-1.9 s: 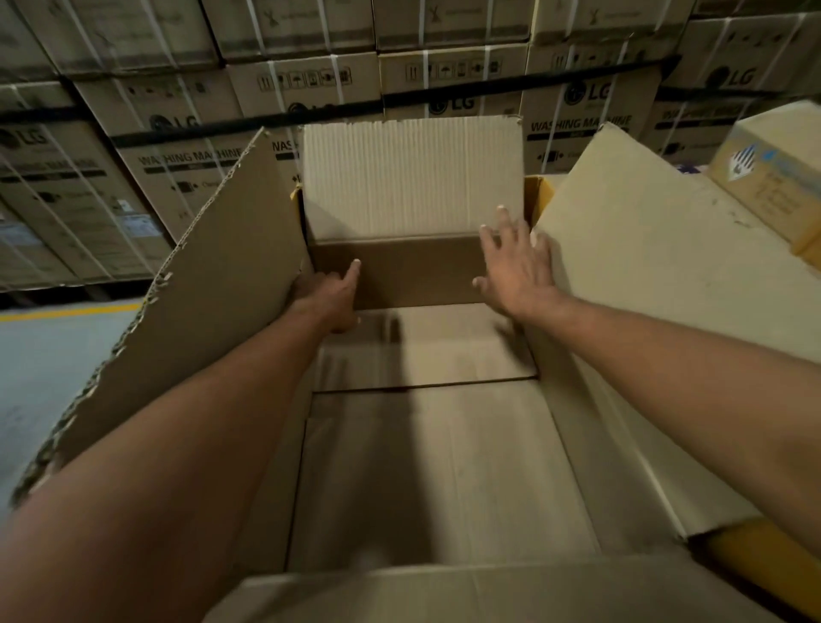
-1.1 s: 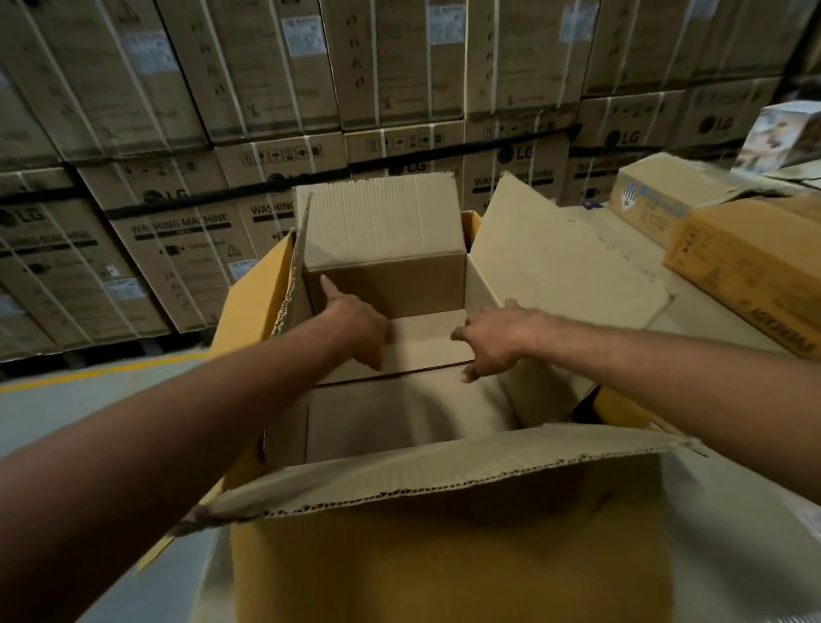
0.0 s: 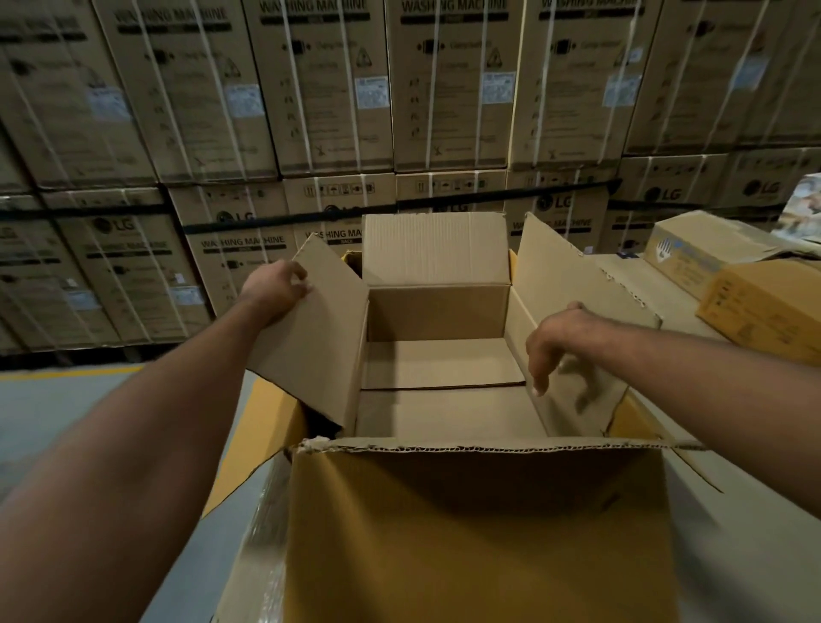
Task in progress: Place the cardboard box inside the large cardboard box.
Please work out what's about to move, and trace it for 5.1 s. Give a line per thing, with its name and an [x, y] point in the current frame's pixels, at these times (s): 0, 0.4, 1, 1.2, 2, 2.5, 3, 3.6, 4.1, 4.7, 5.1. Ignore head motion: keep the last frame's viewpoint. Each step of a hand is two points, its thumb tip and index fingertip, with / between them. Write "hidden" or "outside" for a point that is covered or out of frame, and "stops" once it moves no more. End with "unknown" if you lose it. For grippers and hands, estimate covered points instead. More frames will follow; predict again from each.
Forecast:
open brown cardboard box with pale interior: [439, 353] [441, 353] [443, 351] [452, 349] [447, 373] stops
orange-brown Eveready cardboard box: [770, 306] [770, 306] [770, 306] [770, 306] [770, 306] [770, 306] outside outside outside outside outside
left hand: [310, 283]/[303, 273] [358, 289]/[359, 262] [458, 307]/[449, 285] [500, 304]/[482, 263] outside outside outside outside outside/[765, 340] outside/[786, 268] outside
right hand: [532, 386]/[545, 351] [500, 369]/[506, 346] [523, 329]/[532, 328] [544, 315]/[553, 310] outside outside outside outside outside outside outside

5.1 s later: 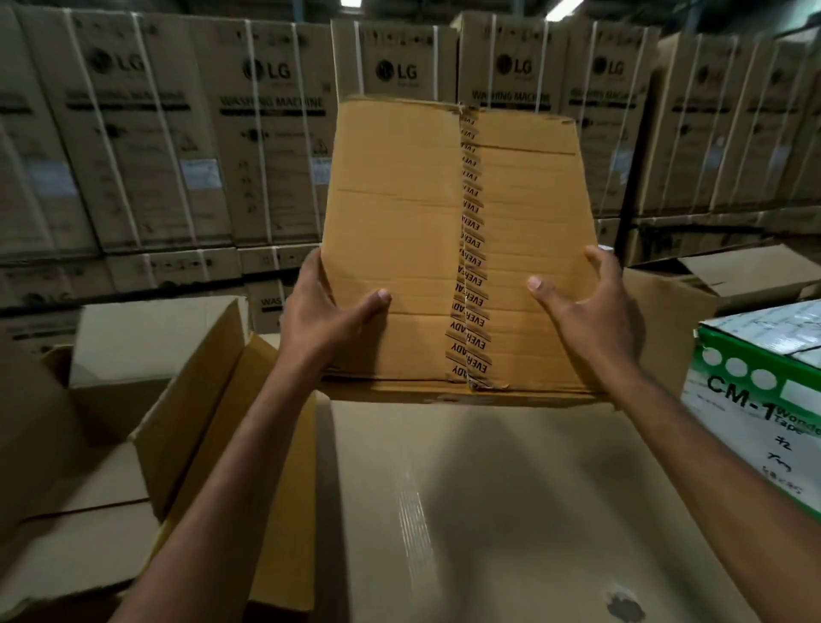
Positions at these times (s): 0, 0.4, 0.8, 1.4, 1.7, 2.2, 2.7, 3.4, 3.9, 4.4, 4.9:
orange-brown Eveready cardboard box: [464, 257] [349, 157] [130, 83] [60, 272] [13, 278] [101, 297] outside outside [149, 312] [379, 346] [436, 478]
left hand: [382, 287]/[329, 242] [224, 214]/[130, 156] outside outside outside outside outside outside outside [284, 322]/[272, 302] [374, 465]/[354, 437]
right hand: [532, 273]/[586, 243] [416, 189]/[482, 146] [149, 128]/[242, 75] outside/[43, 182] outside/[26, 204] [22, 249]/[94, 220] outside [12, 305]/[67, 306] [172, 275]/[242, 262] [431, 321]/[463, 323] [481, 441]/[514, 437]

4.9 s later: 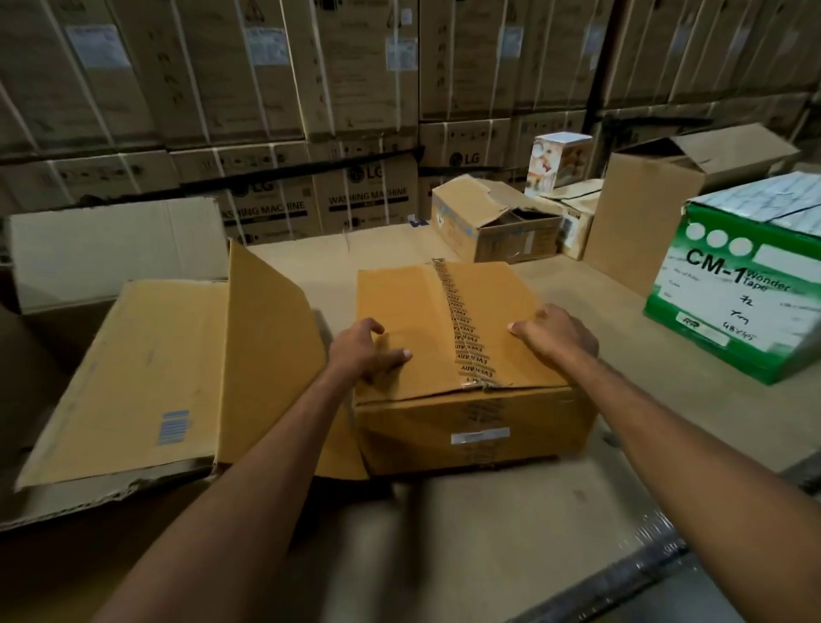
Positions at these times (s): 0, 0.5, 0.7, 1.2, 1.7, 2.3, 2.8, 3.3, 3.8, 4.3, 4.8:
open brown cardboard box with pale interior: [109, 372] [109, 372] [109, 372] [45, 423] [34, 420] [41, 387] [102, 386] [86, 386] [77, 381] [88, 386] [95, 385]
left hand: [410, 352]/[382, 331] [385, 317]/[374, 303] [307, 257]/[302, 258] [31, 398]/[24, 398] [24, 408]/[45, 411] [258, 394]/[258, 368] [108, 413]/[100, 374] [11, 469]/[30, 429] outside outside outside
right hand: [506, 322]/[530, 317] [424, 314]/[433, 291] [318, 295]/[320, 278] [24, 416]/[33, 382] [45, 369]/[40, 381] [252, 322]/[234, 322] [231, 337]/[228, 328] [178, 321]/[177, 322] [203, 311]/[202, 300] [211, 318]/[208, 279] [207, 299]/[208, 285]

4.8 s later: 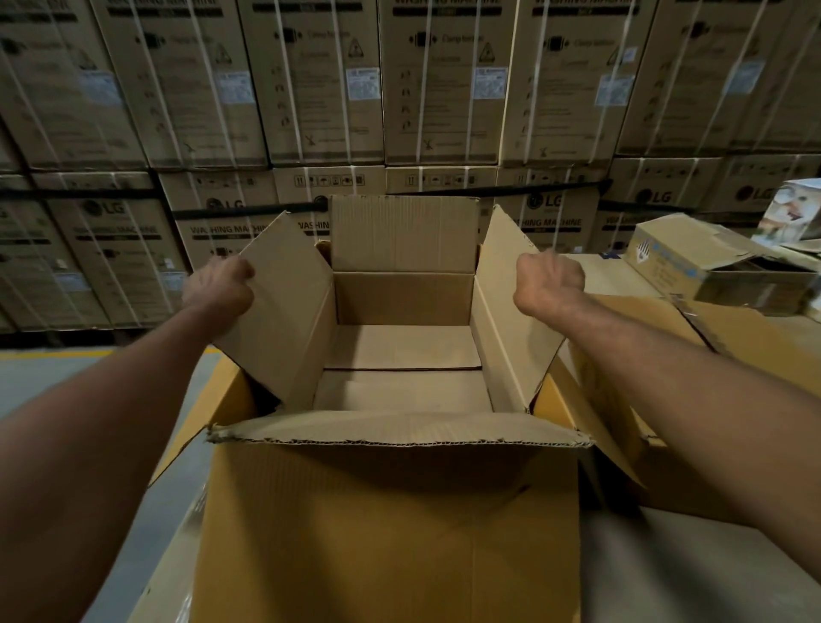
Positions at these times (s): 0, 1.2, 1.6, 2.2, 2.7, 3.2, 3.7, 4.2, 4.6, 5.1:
open brown cardboard box with pale interior: [404, 340] [393, 411] stops
orange-brown Eveready cardboard box: [712, 392] [712, 392] [721, 405] [703, 400] [771, 231] [690, 15] [415, 118] [409, 259] [410, 298] [407, 331]
left hand: [237, 286]/[244, 270] [619, 268]/[612, 246] [765, 430]/[728, 389] [716, 402]/[644, 369] [788, 254]/[706, 214] [669, 44]/outside [327, 73]/[264, 48] [343, 223]/[314, 220] [346, 278]/[323, 266] [348, 336]/[333, 320]
right hand: [536, 290]/[534, 279] [623, 247]/[622, 252] [763, 388]/[768, 380] [796, 397]/outside outside outside [488, 83]/[541, 75] [454, 226]/[492, 232] [449, 275]/[487, 271] [443, 330]/[470, 319]

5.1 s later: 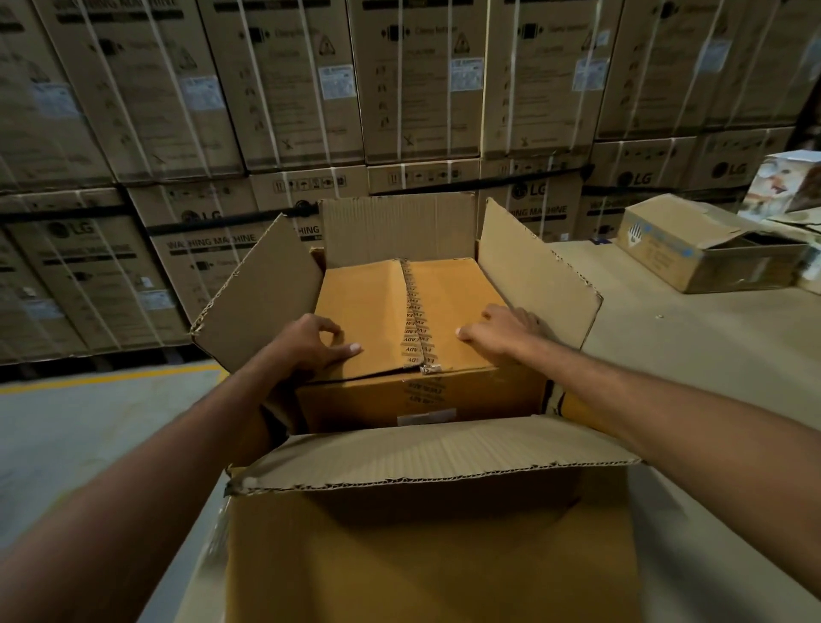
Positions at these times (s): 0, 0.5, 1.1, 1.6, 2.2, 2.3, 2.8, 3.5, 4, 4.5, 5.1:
orange-brown Eveready cardboard box: [414, 337] [417, 350] [419, 346] [398, 341] [414, 348] [406, 345] [420, 340] [418, 344] [414, 346] [405, 357] [403, 340]
left hand: [360, 350]/[340, 333] [360, 387]/[346, 364] [367, 298]/[361, 299] [240, 292]/[252, 286] [394, 346]/[401, 349] [422, 341]/[437, 338] [548, 347]/[553, 312] [406, 316]/[402, 315] [385, 389]/[377, 395] [393, 367]/[370, 369] [357, 282]/[346, 242]
right hand: [458, 335]/[483, 321] [458, 367]/[476, 352] [383, 288]/[374, 298] [302, 347]/[269, 331] [419, 338]/[424, 343] [434, 317]/[432, 323] [540, 315]/[547, 300] [450, 301]/[469, 322] [487, 389]/[474, 397] [414, 338]/[430, 337] [413, 279]/[414, 231]

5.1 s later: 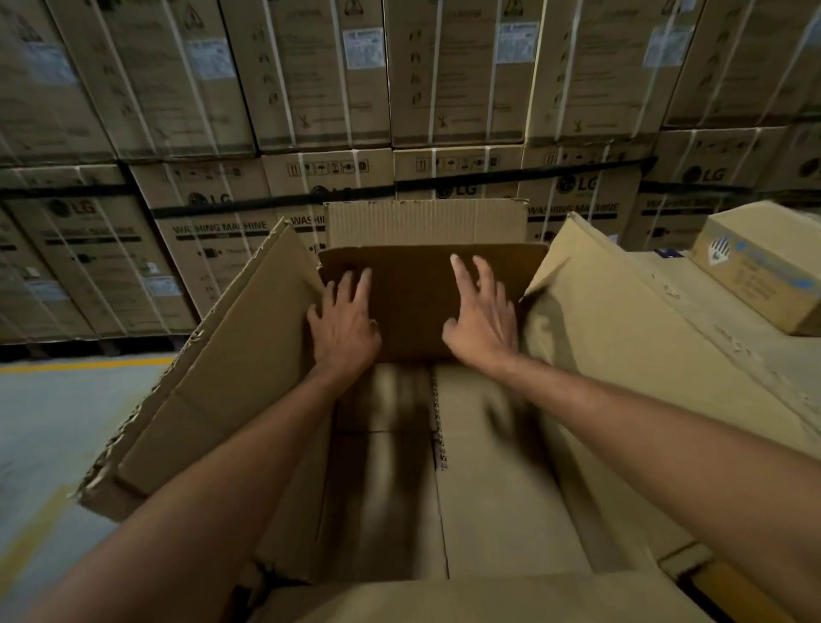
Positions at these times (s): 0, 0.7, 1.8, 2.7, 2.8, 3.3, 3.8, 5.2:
small worn cardboard box with blue print: [766, 263] [766, 263] [766, 263] [766, 263] [766, 263] [766, 263] [766, 263] [805, 340]
left hand: [377, 322]/[364, 266] [363, 335]/[370, 284] [624, 528]/[582, 493] outside outside outside outside outside
right hand: [453, 324]/[459, 257] [478, 341]/[461, 288] [646, 555]/[619, 502] outside outside outside outside outside

